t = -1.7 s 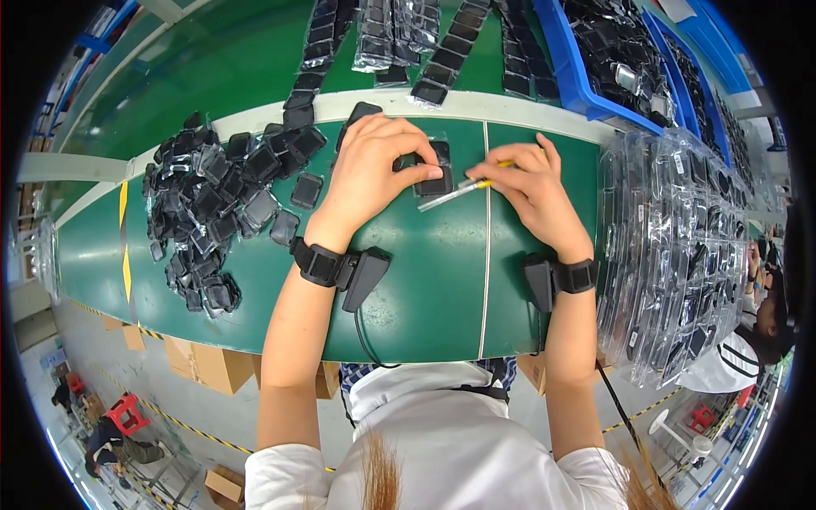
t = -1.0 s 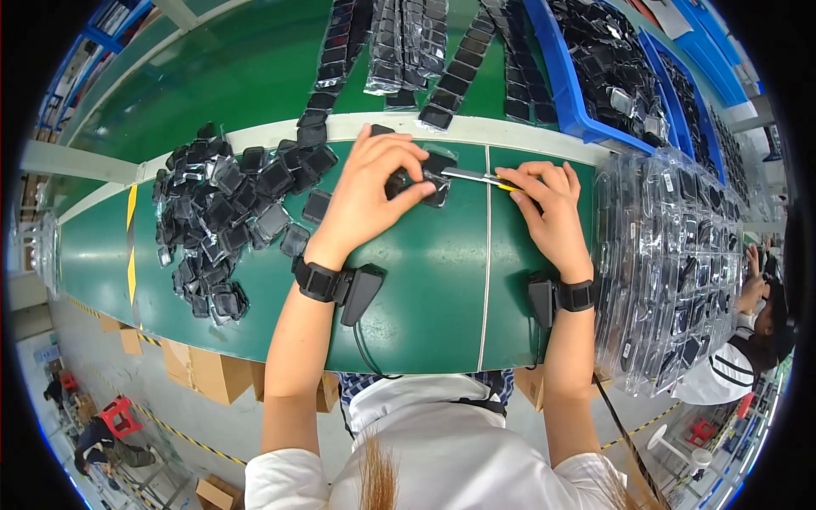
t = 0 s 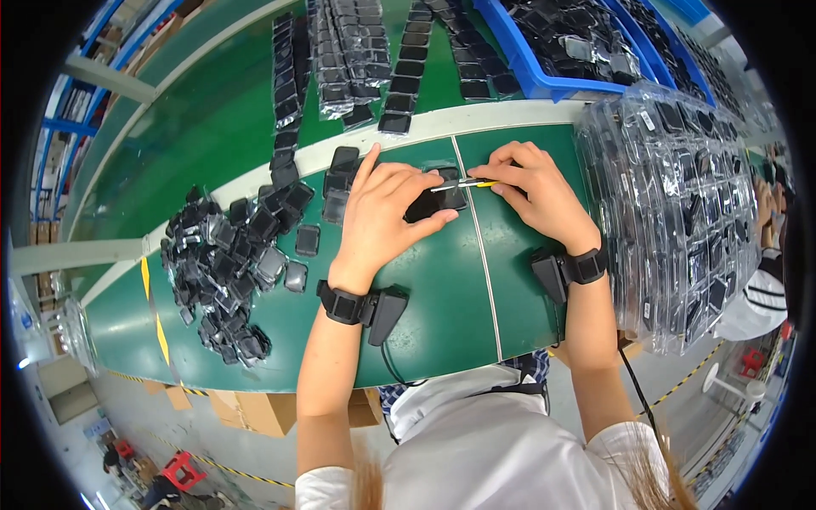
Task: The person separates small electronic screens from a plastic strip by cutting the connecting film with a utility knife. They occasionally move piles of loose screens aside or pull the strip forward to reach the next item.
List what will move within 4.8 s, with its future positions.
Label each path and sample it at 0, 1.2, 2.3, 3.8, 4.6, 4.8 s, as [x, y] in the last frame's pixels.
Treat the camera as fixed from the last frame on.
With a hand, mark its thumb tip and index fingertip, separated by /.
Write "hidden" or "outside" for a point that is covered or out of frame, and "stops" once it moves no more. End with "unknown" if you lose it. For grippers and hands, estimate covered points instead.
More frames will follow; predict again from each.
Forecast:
yellow utility knife: [485, 182] [490, 192] [491, 205] [513, 148] [512, 135] [511, 135]
short plastic strip of screens: [446, 186] [444, 204] [447, 217] hidden hidden hidden
left hand: [451, 216]/[439, 183] [439, 196]/[436, 187] [445, 211]/[441, 197] [297, 185]/[277, 184] [404, 145]/[399, 123] [403, 145]/[397, 126]
right hand: [498, 189]/[476, 172] [494, 200]/[479, 191] [494, 213]/[478, 205] [526, 162]/[512, 136] [524, 153]/[513, 126] [523, 152]/[512, 125]

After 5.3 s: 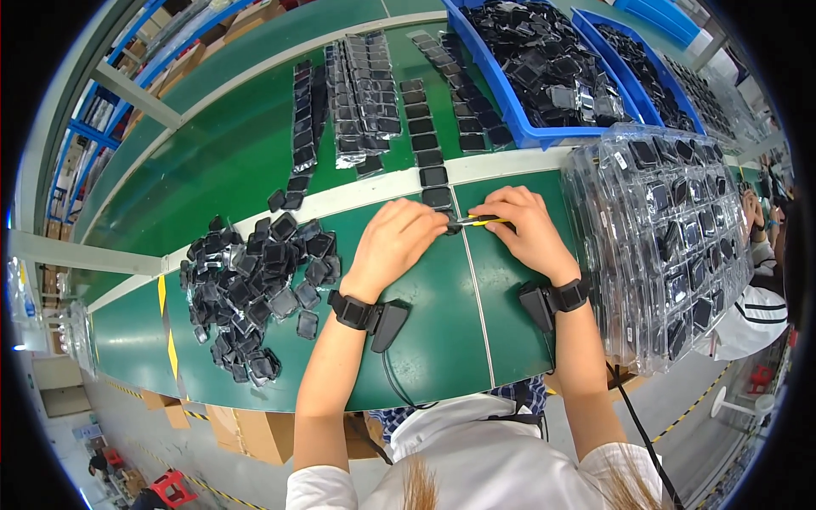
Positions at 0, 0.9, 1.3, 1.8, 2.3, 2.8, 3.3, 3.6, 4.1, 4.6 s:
yellow utility knife: [482, 221] [465, 225] [470, 228] [487, 211] [473, 223] [472, 221] [463, 217] [472, 225] [465, 234] [474, 238]
plastic strip of screens: [426, 148] [419, 163] [422, 164] [429, 171] [429, 163] [425, 164] [425, 163] [421, 167] [432, 169] [431, 166]
small black screen: hidden [436, 233] [440, 238] [385, 222] hidden hidden hidden hidden hidden hidden
left hand: [441, 235]/[444, 223] [428, 228]/[422, 219] [431, 231]/[425, 222] [390, 222]/[387, 198] [436, 241]/[433, 216] [429, 221]/[426, 210] [428, 218]/[423, 210] [428, 221]/[423, 213] [432, 227]/[429, 216] [416, 217]/[413, 210]
right hand: [490, 228]/[475, 212] [471, 230]/[458, 221] [475, 236]/[464, 227] [501, 219]/[489, 204] [484, 229]/[468, 214] [486, 226]/[467, 211] [476, 220]/[458, 211] [489, 227]/[470, 218] [479, 232]/[461, 225] [487, 238]/[471, 233]

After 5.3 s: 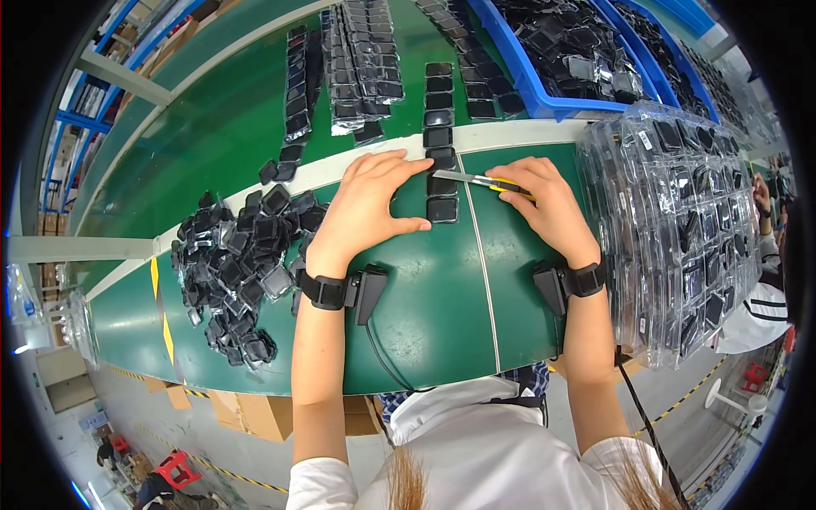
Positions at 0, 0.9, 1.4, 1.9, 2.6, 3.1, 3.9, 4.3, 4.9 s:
yellow utility knife: [491, 184] [523, 148] [516, 151] [490, 192] [477, 195] [493, 205] [477, 194] [478, 195] [478, 211]
plastic strip of screens: [439, 140] [441, 141] [443, 142] [432, 145] [432, 142] [431, 145] [426, 152] stops
small black screen: hidden hidden hidden hidden [446, 205] [437, 206] [402, 201] hidden hidden
right hand: [509, 196]/[491, 173] [530, 159]/[512, 134] [520, 169]/[513, 136] [508, 204]/[495, 178] [496, 197]/[474, 186] [514, 205]/[492, 197] [494, 199]/[475, 185] [488, 201]/[471, 186] [488, 210]/[469, 202]

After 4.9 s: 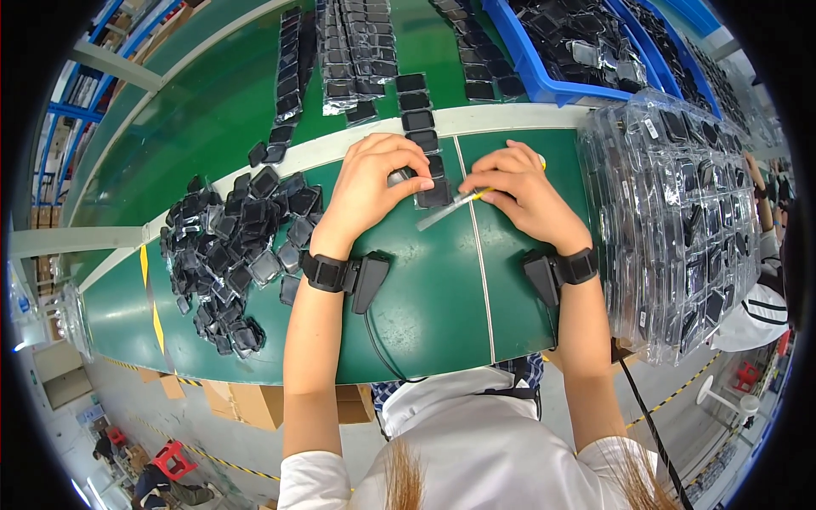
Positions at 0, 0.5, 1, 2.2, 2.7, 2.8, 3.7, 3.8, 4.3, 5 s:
yellow utility knife: [476, 195] [477, 168] [474, 179] [494, 166] [482, 173] [479, 181] [493, 184] [496, 174] [485, 175] [475, 185]
plastic strip of screens: [421, 135] [398, 131] [427, 134] [432, 139] [432, 143] [429, 141] [426, 149] [424, 150] [436, 155] [435, 160]
small black screen: [432, 194] [372, 172] hidden hidden hidden hidden hidden hidden hidden hidden
small black screen: hidden hidden hidden hidden hidden [443, 180] [428, 187] [407, 176] [401, 177] hidden
left hand: [430, 187]/[421, 177] [385, 189]/[388, 141] [430, 199]/[427, 164] [382, 164]/[378, 155] [430, 200]/[432, 158] [431, 193]/[430, 167] [418, 176]/[414, 168] [399, 170]/[394, 161] [433, 203]/[434, 162] [430, 179]/[424, 169]
right hand: [486, 194]/[467, 185] [498, 178]/[481, 157] [490, 185]/[472, 168] [509, 174]/[493, 157] [498, 178]/[481, 161] [492, 184]/[473, 170] [508, 188]/[491, 178] [510, 179]/[495, 166] [501, 181]/[485, 162] [485, 189]/[468, 177]

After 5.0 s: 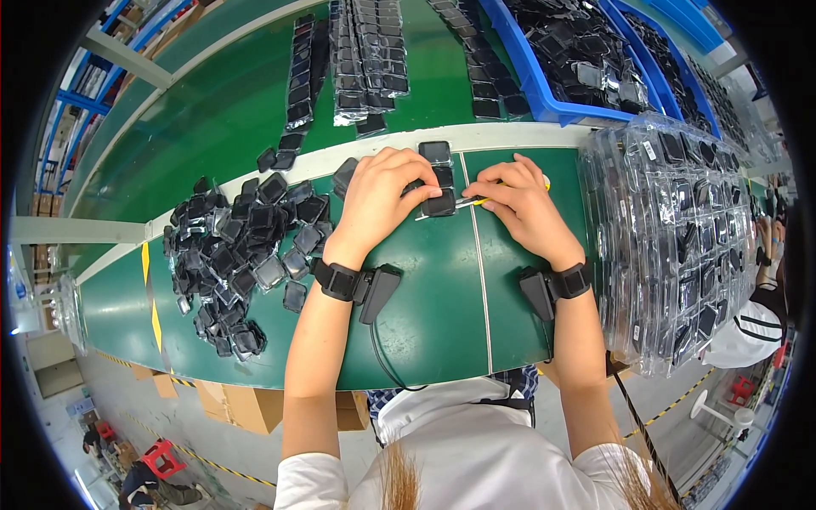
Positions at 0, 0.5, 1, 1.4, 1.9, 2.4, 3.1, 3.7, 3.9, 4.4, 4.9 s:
yellow utility knife: [477, 200] [482, 214] [490, 187] [481, 203] [480, 205] [486, 213] [488, 193] [481, 204] [476, 198] [511, 172] [512, 166]
plastic strip of screens: [439, 175] [441, 186] [438, 188] [447, 188] [448, 190] [449, 195] [443, 200] [447, 200] [446, 204] [441, 214] hidden
small black screen: [439, 203] [422, 197] hidden hidden hidden hidden hidden hidden hidden hidden hidden
small black screen: hidden hidden hidden [444, 205] [444, 208] [446, 214] [409, 198] hidden hidden hidden hidden
small black screen: hidden hidden hidden hidden hidden hidden hidden [444, 204] [444, 207] [412, 196] hidden
left hand: [433, 193]/[428, 184] [436, 200]/[429, 192] [426, 229]/[446, 161] [442, 206]/[439, 187] [445, 202]/[440, 192] [446, 205]/[441, 196] [429, 225]/[441, 178] [442, 201]/[437, 188] [445, 204]/[438, 193] [436, 207]/[434, 182] [392, 171]/[376, 150]
right hand: [486, 205]/[470, 192] [494, 213]/[478, 205] [506, 196]/[491, 176] [496, 208]/[478, 193] [490, 211]/[475, 197] [498, 216]/[481, 207] [505, 203]/[489, 184] [495, 208]/[477, 195] [485, 200]/[469, 190] [519, 185]/[503, 167] [522, 175]/[510, 153]

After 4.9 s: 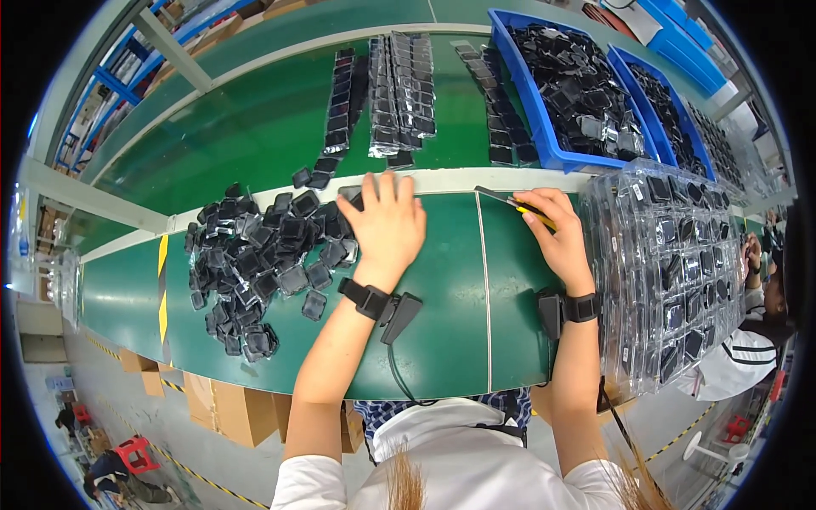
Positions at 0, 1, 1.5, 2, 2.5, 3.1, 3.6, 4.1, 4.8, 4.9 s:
yellow utility knife: [520, 207] [541, 185] [535, 189] [491, 236] [480, 237] [479, 243] [501, 217] [498, 216] [489, 218] [502, 207]
plastic strip of screens: [493, 110] [503, 98] [452, 135] [460, 168] [460, 169] [457, 169] [439, 166] [440, 166] [448, 169] [450, 168]
small black screen: hidden hidden hidden hidden [454, 243] [450, 241] [398, 200] hidden hidden hidden
left hand: [414, 203]/[402, 183] [506, 157]/[502, 128] [436, 200]/[427, 169] [453, 260]/[459, 244] [454, 232]/[448, 221] [449, 229]/[447, 220] [397, 201]/[403, 176] [411, 249]/[419, 219] [437, 249]/[447, 209] [438, 248]/[447, 212]
right hand: [529, 215]/[519, 195] [545, 196]/[546, 176] [538, 200]/[537, 180] [504, 244]/[492, 228] [489, 242]/[477, 231] [490, 246]/[477, 235] [513, 229]/[506, 212] [512, 229]/[505, 210] [503, 229]/[495, 212] [515, 220]/[510, 202]

